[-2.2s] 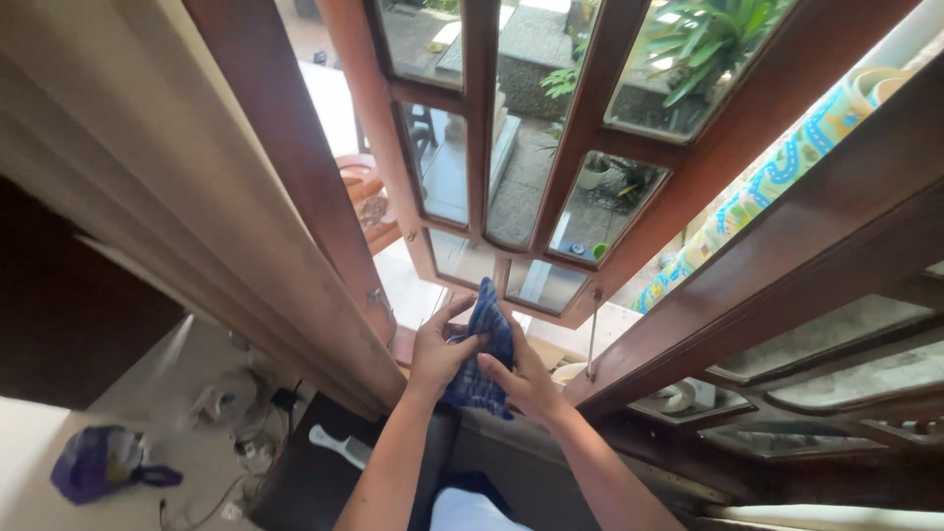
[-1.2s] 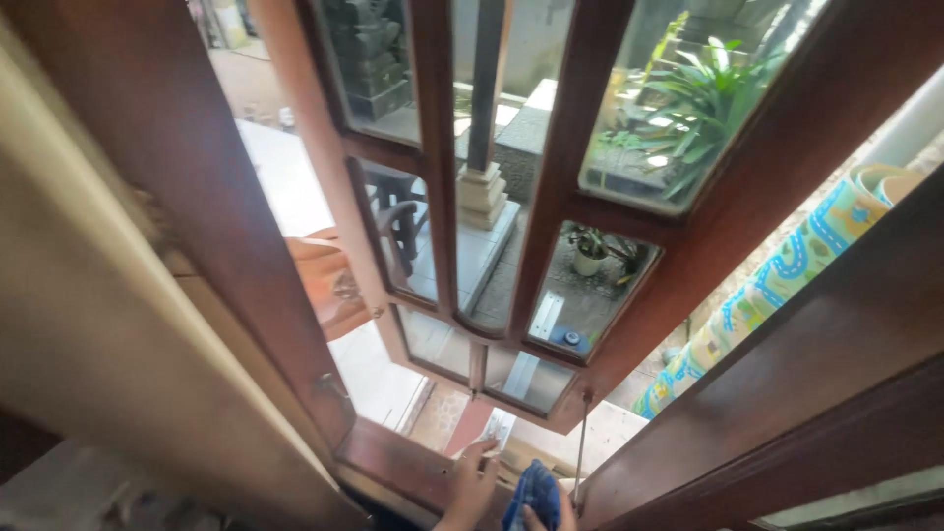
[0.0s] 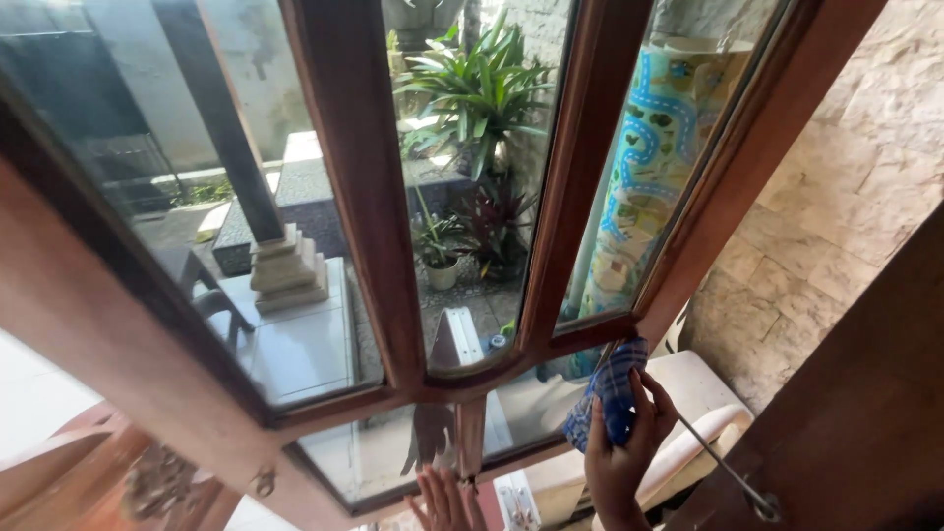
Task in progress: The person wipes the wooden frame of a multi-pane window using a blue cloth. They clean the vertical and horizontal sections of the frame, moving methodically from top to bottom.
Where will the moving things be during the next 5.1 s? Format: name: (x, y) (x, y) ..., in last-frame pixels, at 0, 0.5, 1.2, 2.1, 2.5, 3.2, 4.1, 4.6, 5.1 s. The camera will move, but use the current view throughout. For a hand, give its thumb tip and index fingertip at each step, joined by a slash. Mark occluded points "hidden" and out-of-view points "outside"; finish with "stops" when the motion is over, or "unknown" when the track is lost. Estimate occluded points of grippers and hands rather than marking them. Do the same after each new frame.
blue checked cloth: (611, 392) (527, 455) (514, 451) (579, 404) (537, 426) (535, 430) (554, 431) (539, 435) (512, 444)
left hand: (471, 487)/(443, 466) (488, 472)/(456, 459) (474, 476)/(442, 474) (495, 470)/(447, 472) (495, 469)/(448, 474) (499, 467)/(448, 472) (501, 467)/(448, 473) (501, 467)/(446, 474) (504, 478)/(449, 470)
right hand: (599, 402)/(633, 378) (520, 452)/(530, 442) (484, 467)/(508, 437) (561, 412)/(583, 388) (517, 442)/(522, 419) (522, 449)/(534, 418) (539, 447)/(567, 420) (534, 446)/(548, 418) (503, 469)/(504, 439)

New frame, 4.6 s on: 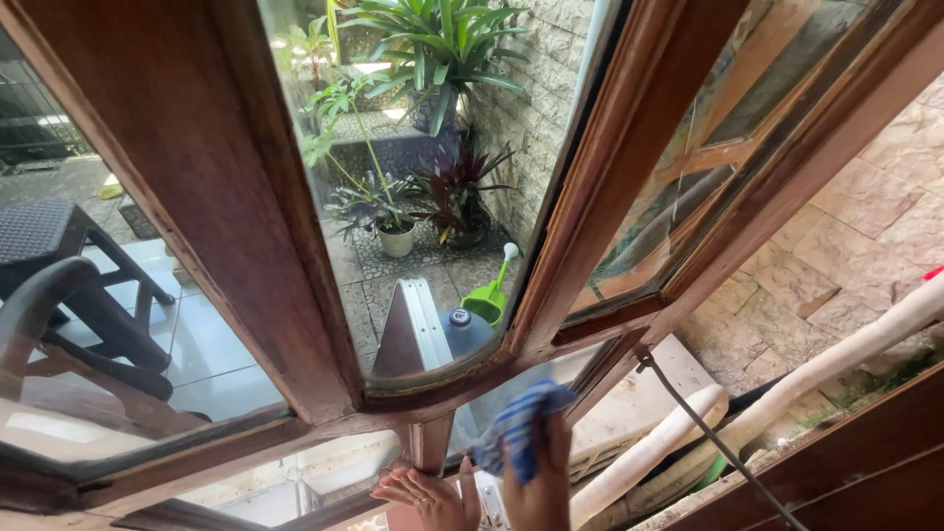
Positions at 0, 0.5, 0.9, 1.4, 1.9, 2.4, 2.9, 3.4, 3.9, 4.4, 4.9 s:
blue checked cloth: (521, 426) (489, 440) (509, 437) (555, 424) (496, 458) (527, 429) (537, 427) (543, 437) outside outside outside
left hand: (471, 459)/(407, 475) (475, 474)/(410, 470) (459, 492)/(413, 472) outside outside outside outside outside outside outside outside
right hand: (515, 440)/(531, 406) (478, 470)/(479, 433) (500, 460)/(495, 429) (521, 428)/(561, 393) (482, 489)/(483, 441) (498, 451)/(507, 406) (500, 459)/(503, 410) (517, 462)/(521, 418) outside outside outside

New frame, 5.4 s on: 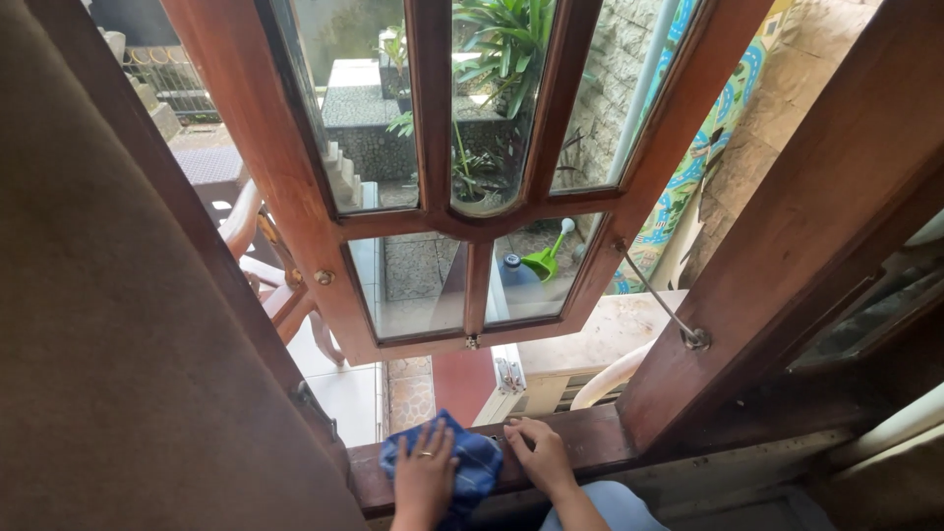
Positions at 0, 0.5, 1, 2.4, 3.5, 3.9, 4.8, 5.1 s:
blue checked cloth: (441, 466) (459, 461) (465, 457) (465, 449) (502, 440) (514, 436) (521, 436) (525, 437)
left hand: (457, 458)/(451, 427) (486, 464)/(471, 428) (484, 457)/(479, 426) (481, 438)/(476, 414) (542, 439)/(539, 409) (520, 438)/(525, 414) (508, 438)/(507, 410) (513, 441)/(511, 413)
right hand: (507, 430)/(503, 429) (515, 419)/(507, 430) (519, 419)/(507, 431) (519, 417)/(508, 419) (537, 407)/(526, 402) (503, 428)/(498, 405) (508, 440)/(507, 412) (508, 446)/(512, 413)

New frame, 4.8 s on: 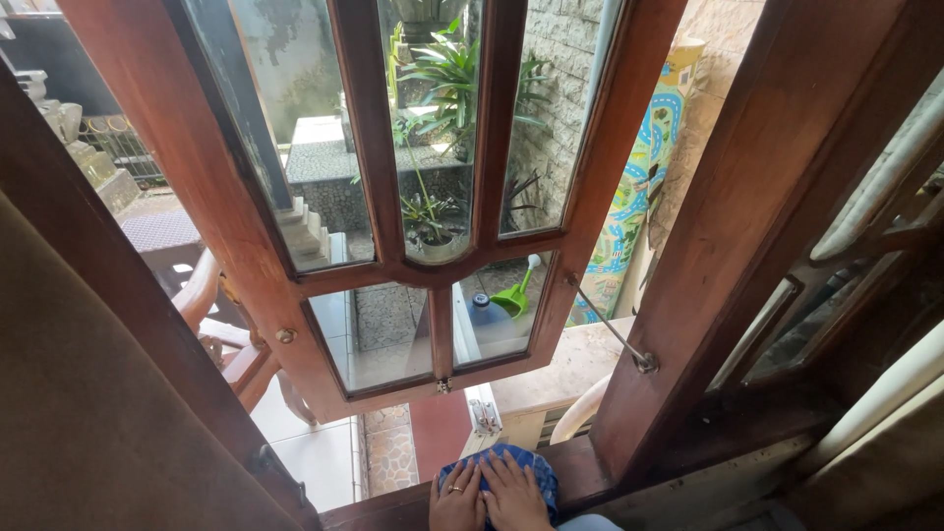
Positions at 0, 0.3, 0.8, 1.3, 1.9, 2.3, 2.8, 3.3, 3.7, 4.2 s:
blue checked cloth: (497, 484) (501, 485) (505, 484) (507, 486) (508, 481) (513, 484) (514, 482) (514, 487) (497, 490) (455, 505)
left hand: (484, 487)/(481, 458) (490, 490)/(485, 460) (494, 479)/(490, 452) (493, 483)/(491, 457) (497, 485)/(494, 457) (499, 481)/(497, 452) (501, 483)/(499, 455) (501, 482)/(499, 456) (482, 496)/(481, 468) outside/(438, 490)
right hand: (483, 490)/(481, 459) (485, 496)/(486, 460) (491, 482)/(490, 454) (492, 488)/(491, 458) (495, 486)/(496, 455) (498, 481)/(499, 454) (500, 482)/(501, 452) (500, 484)/(499, 456) (482, 495)/(477, 463) (435, 528)/(432, 488)

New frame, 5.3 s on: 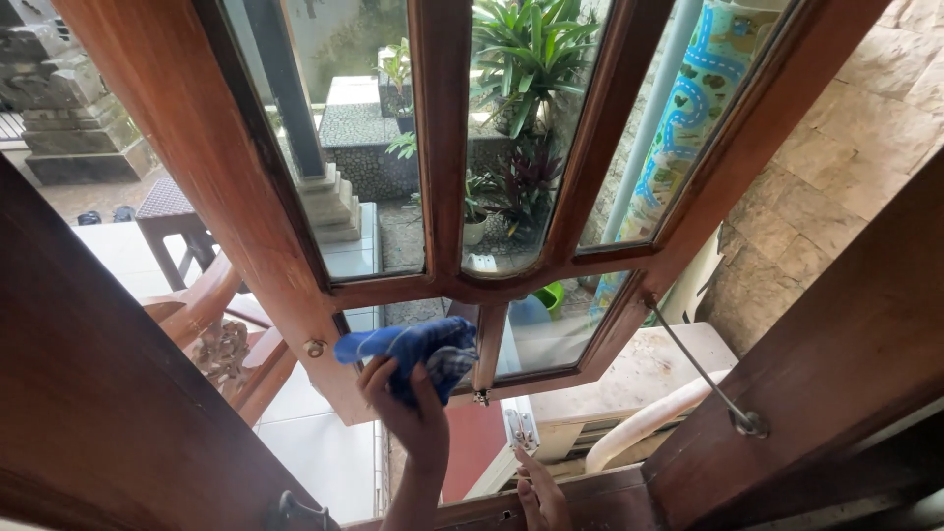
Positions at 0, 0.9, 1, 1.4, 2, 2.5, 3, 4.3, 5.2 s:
blue checked cloth: (417, 355) (414, 332) (420, 334) (428, 372) (419, 338) (392, 367) (443, 367) (419, 398) (425, 365)
left hand: (416, 370)/(394, 363) (444, 344)/(438, 327) (462, 350)/(438, 327) (447, 398)/(453, 364) (439, 365)/(443, 329) (407, 395)/(407, 354) (452, 404)/(468, 358) (441, 414)/(427, 388) (443, 389)/(454, 361)
right hand: (522, 476)/(516, 447) (514, 465)/(503, 463) (514, 465)/(503, 463) (513, 463)/(503, 464) (516, 463)/(503, 464) (518, 462)/(505, 473) (515, 459)/(503, 478) (521, 391)/(521, 384) (525, 395)/(523, 388)

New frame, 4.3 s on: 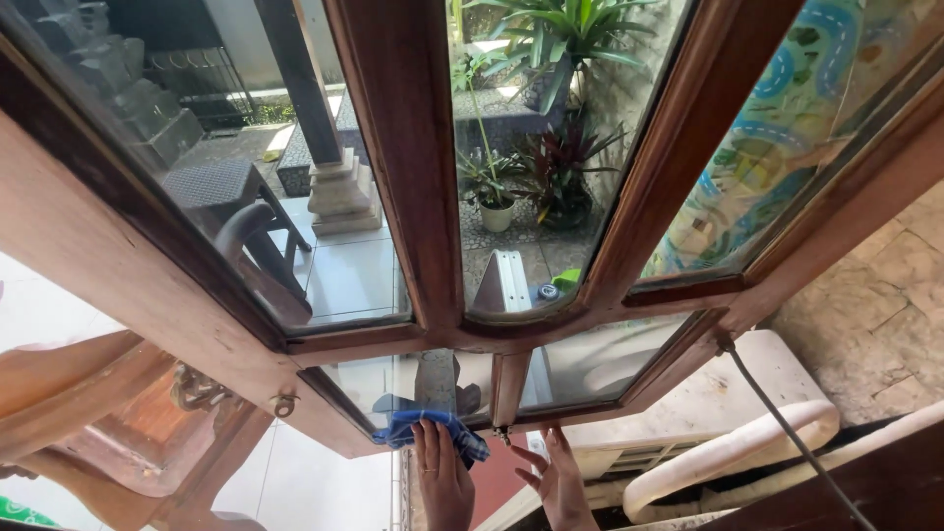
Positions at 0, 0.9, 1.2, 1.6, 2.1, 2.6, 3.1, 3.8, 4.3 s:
blue checked cloth: (431, 432) (434, 403) (412, 394) (411, 384) (397, 395) (413, 392) (375, 392) (444, 389) (436, 400)
left hand: (456, 451)/(439, 423) (456, 431)/(469, 400) (432, 420)/(450, 389) (439, 412)/(448, 377) (420, 423)/(431, 387) (449, 414)/(439, 381) (418, 404)/(360, 372) (481, 416)/(478, 377) (473, 428)/(463, 389)

